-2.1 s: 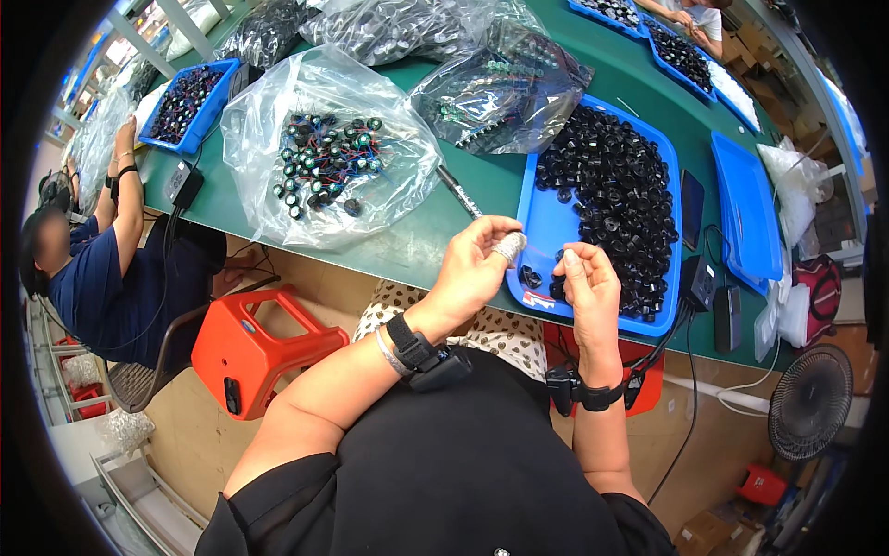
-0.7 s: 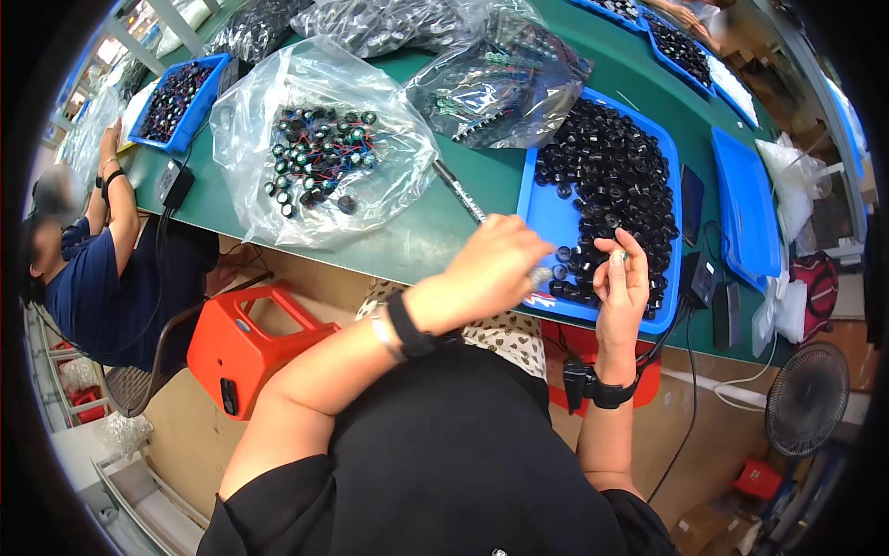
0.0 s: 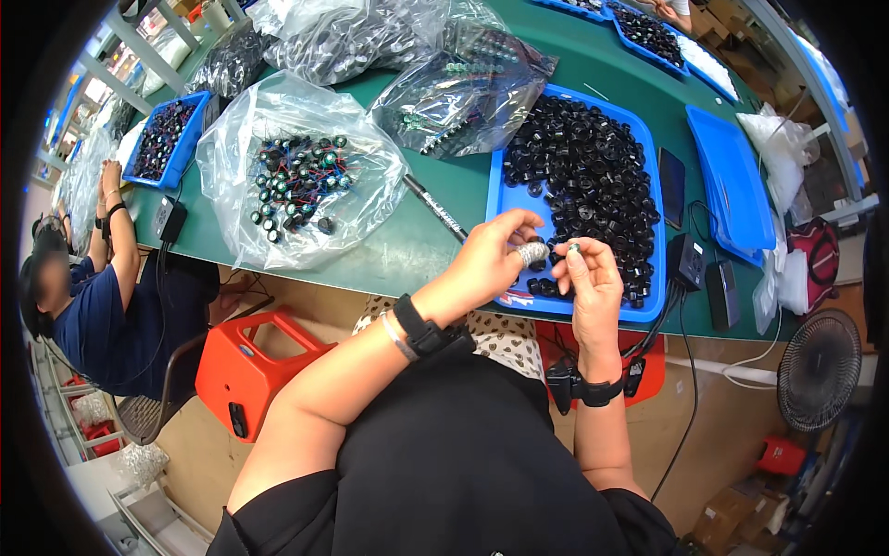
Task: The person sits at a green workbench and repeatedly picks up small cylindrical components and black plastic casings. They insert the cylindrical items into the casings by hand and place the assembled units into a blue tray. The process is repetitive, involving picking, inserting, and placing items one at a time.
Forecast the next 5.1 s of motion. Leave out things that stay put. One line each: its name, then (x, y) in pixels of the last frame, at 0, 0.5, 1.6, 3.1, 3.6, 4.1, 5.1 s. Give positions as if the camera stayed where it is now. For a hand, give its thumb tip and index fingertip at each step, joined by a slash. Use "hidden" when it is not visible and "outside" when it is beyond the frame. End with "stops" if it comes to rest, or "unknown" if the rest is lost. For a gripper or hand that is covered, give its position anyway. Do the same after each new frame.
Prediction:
black plastic casing: (538, 260) (531, 257) (521, 259) (409, 208) hidden hidden hidden
bunch of small wired green components: (574, 250) (544, 252) (535, 265) (564, 248) (583, 251) (576, 252) (546, 262)
left hand: (537, 252)/(539, 231) (526, 264)/(526, 242) (520, 278)/(531, 246) (412, 203)/(415, 186) (336, 166)/(333, 135) (498, 272)/(512, 272) (529, 270)/(535, 246)
right hand: (572, 253)/(570, 244) (544, 255)/(540, 245) (532, 267)/(536, 260) (566, 254)/(567, 244) (585, 256)/(588, 244) (578, 258)/(581, 246) (550, 267)/(548, 257)

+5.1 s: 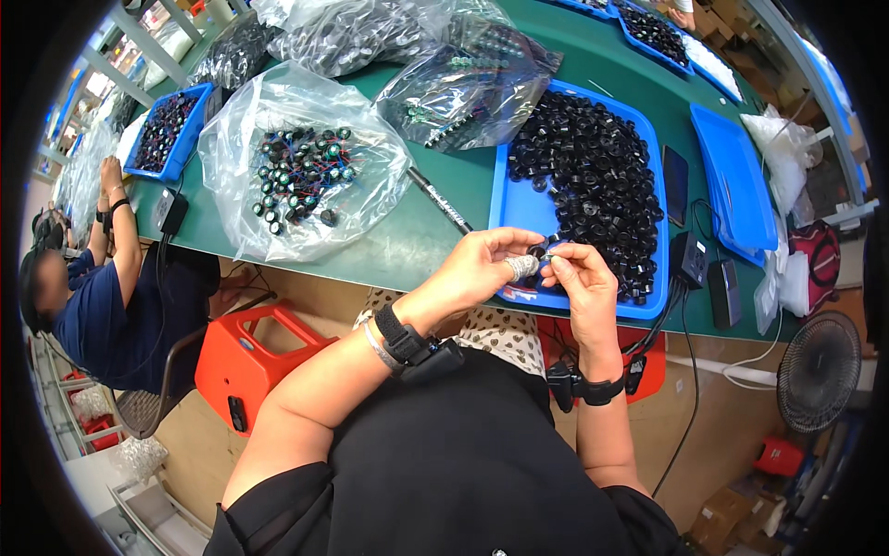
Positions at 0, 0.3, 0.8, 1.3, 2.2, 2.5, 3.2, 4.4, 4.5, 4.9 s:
black plastic casing: (538, 253) (540, 254) (531, 256) (535, 263) (503, 256) (480, 230) (410, 228) hidden hidden hidden
bunch of small wired green components: (550, 257) (547, 258) hidden hidden hidden (479, 261) (548, 244) (542, 260) stops
left hand: (533, 265)/(540, 240) (536, 271)/(542, 242) (531, 263)/(534, 243) (515, 271)/(532, 249) (497, 251)/(503, 240) (483, 228)/(485, 222) (408, 227)/(409, 212) (527, 265)/(538, 239) (527, 268)/(540, 241) (526, 273)/(540, 238)
right hand: (555, 262)/(553, 252) (551, 259)/(551, 251) (544, 259)/(540, 251) (545, 269)/(539, 256) (516, 255)/(509, 249) (495, 260)/(498, 252) (553, 246)/(553, 237) (550, 263)/(547, 252) stops

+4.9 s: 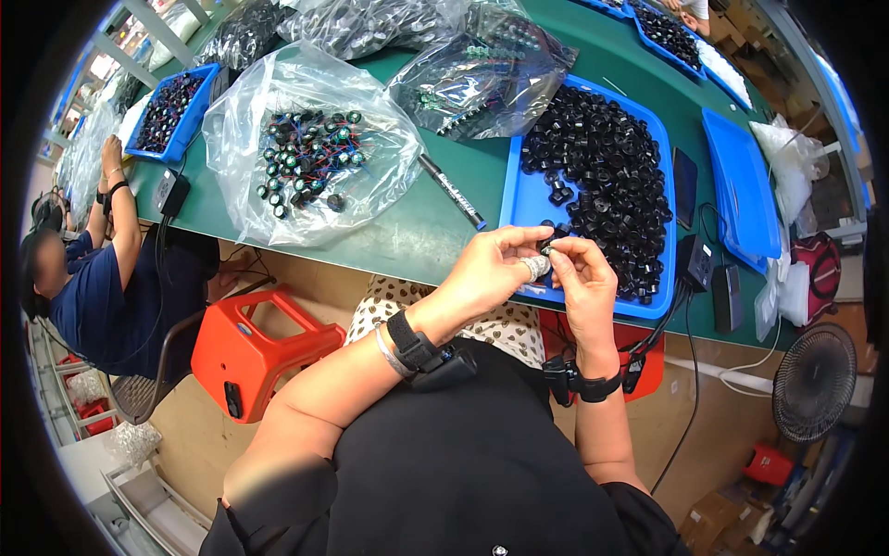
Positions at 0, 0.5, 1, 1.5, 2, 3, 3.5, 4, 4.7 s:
black marker pen: (453, 192) (453, 192) (453, 192) (467, 171) (451, 184) (462, 176) (447, 173) (454, 178) (454, 178)
black plastic casing: (545, 249) (544, 248) (437, 230) (435, 223) (435, 223) (435, 223) (440, 222) hidden hidden
left hand: (535, 267)/(550, 232) (542, 258)/(545, 236) (451, 233)/(452, 217) (402, 189)/(417, 176) (443, 149)/(460, 137) (445, 130)/(463, 116) (446, 233)/(443, 210) (364, 157)/(352, 129) (536, 241)/(546, 231)
right hand: (553, 256)/(554, 244) (551, 257)/(556, 242) (511, 209)/(514, 196) (461, 188)/(473, 176) (444, 203)/(460, 183) (452, 195)/(464, 172) (456, 161)/(465, 154) (461, 111)/(461, 104) (606, 235)/(600, 232)

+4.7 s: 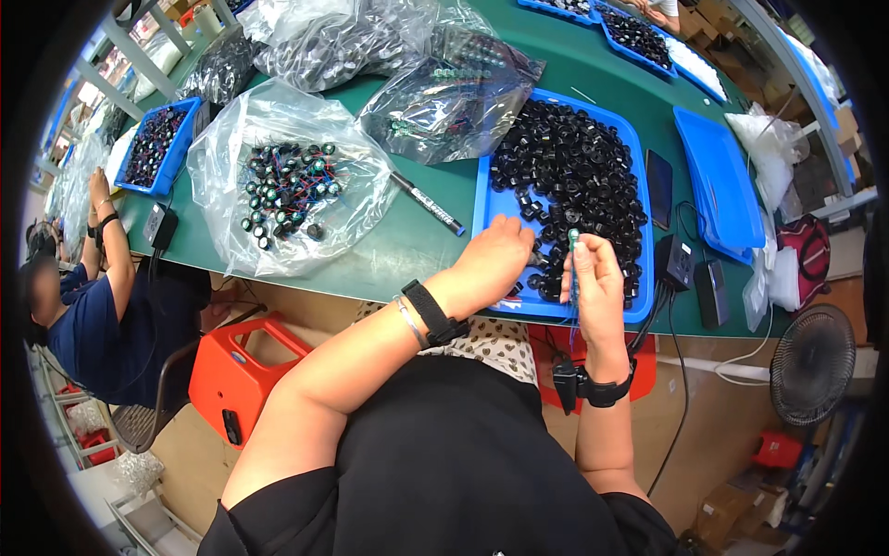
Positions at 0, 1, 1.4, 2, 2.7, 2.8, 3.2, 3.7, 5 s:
black plastic casing: hidden (504, 254) (500, 256) (505, 263) (504, 272) (504, 273) (504, 268) (503, 268) hidden
bunch of small wired green components: (574, 242) (512, 256) (525, 260) (517, 266) (521, 282) (521, 281) hidden hidden (567, 260)
left hand: (512, 256)/(521, 246) (506, 268)/(513, 244) (506, 271)/(511, 241) (499, 275)/(515, 249) (491, 287)/(517, 261) (491, 287)/(516, 260) (502, 284)/(518, 259) (504, 277)/(515, 256) (390, 184)/(390, 146)
right hand: (579, 245)/(573, 242) (519, 262)/(514, 254) (533, 263)/(526, 258) (525, 267)/(523, 265) (521, 277)/(529, 275) (521, 276)/(528, 275) (518, 271)/(522, 274) (518, 271)/(520, 275) (575, 251)/(559, 233)

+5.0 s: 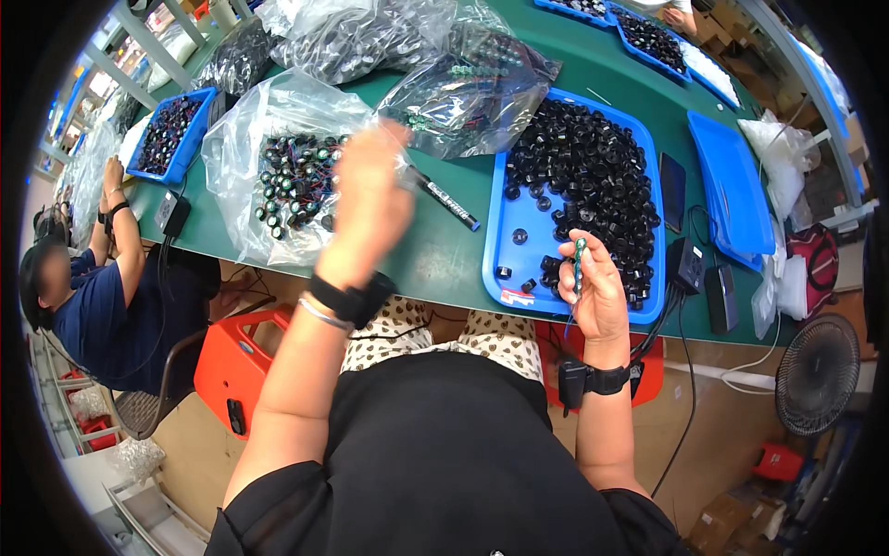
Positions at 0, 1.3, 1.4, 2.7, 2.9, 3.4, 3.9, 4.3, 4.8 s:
black plastic casing: hidden (529, 256) (530, 257) (304, 167) hidden hidden hidden hidden hidden
black plastic casing: hidden hidden hidden (502, 272) (502, 272) (513, 267) (524, 261) stops
bunch of small wired green components: (579, 259) (545, 268) (545, 269) (566, 248) (570, 250) (569, 251) (543, 264) (544, 266) hidden
left hand: (404, 177)/(406, 139) (531, 273)/(533, 246) (531, 271)/(533, 245) (321, 174)/(317, 160) (354, 169)/(347, 145) (507, 266)/(516, 252) (525, 277)/(532, 252) (532, 271)/(534, 241) (527, 258)/(526, 238)
right hand: (587, 250)/(572, 231) (542, 264)/(541, 255) (541, 264)/(541, 256) (566, 254)/(563, 240) (569, 255)/(567, 240) (569, 257)/(566, 239) (552, 269)/(547, 257) (544, 263)/(544, 257) (535, 264)/(536, 260)

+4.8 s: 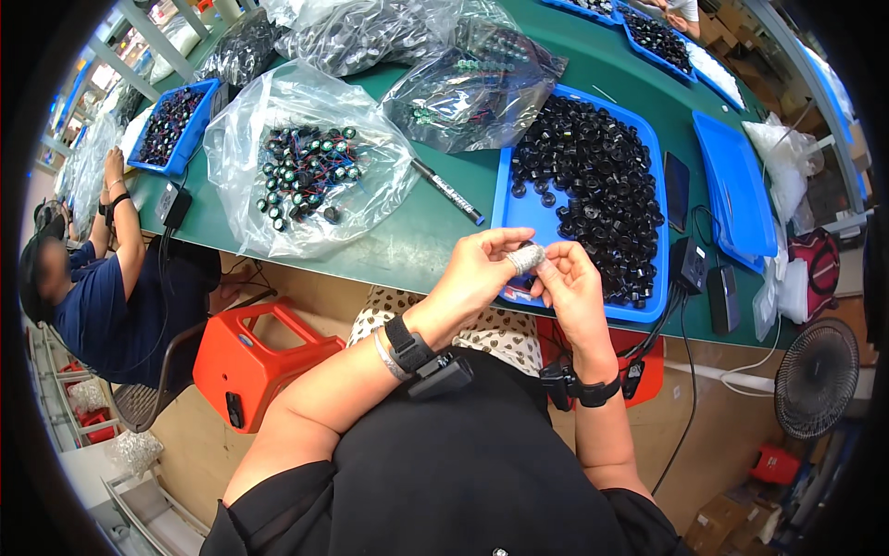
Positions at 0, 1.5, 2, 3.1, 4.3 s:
black marker pen: (447, 190) (447, 190) (447, 190) (455, 199) (463, 174)
black plastic casing: (531, 250) (464, 230) hidden hidden (441, 232)
bunch of small wired green components: hidden (548, 241) (512, 191) (467, 219) (476, 190)
left hand: (532, 254)/(531, 234) (462, 230)/(471, 221) (443, 238)/(445, 221) (463, 140)/(486, 146) (441, 249)/(439, 222)
right hand: (539, 261)/(540, 256) (554, 246)/(546, 237) (492, 203)/(494, 186) (445, 224)/(457, 209) (457, 193)/(481, 194)

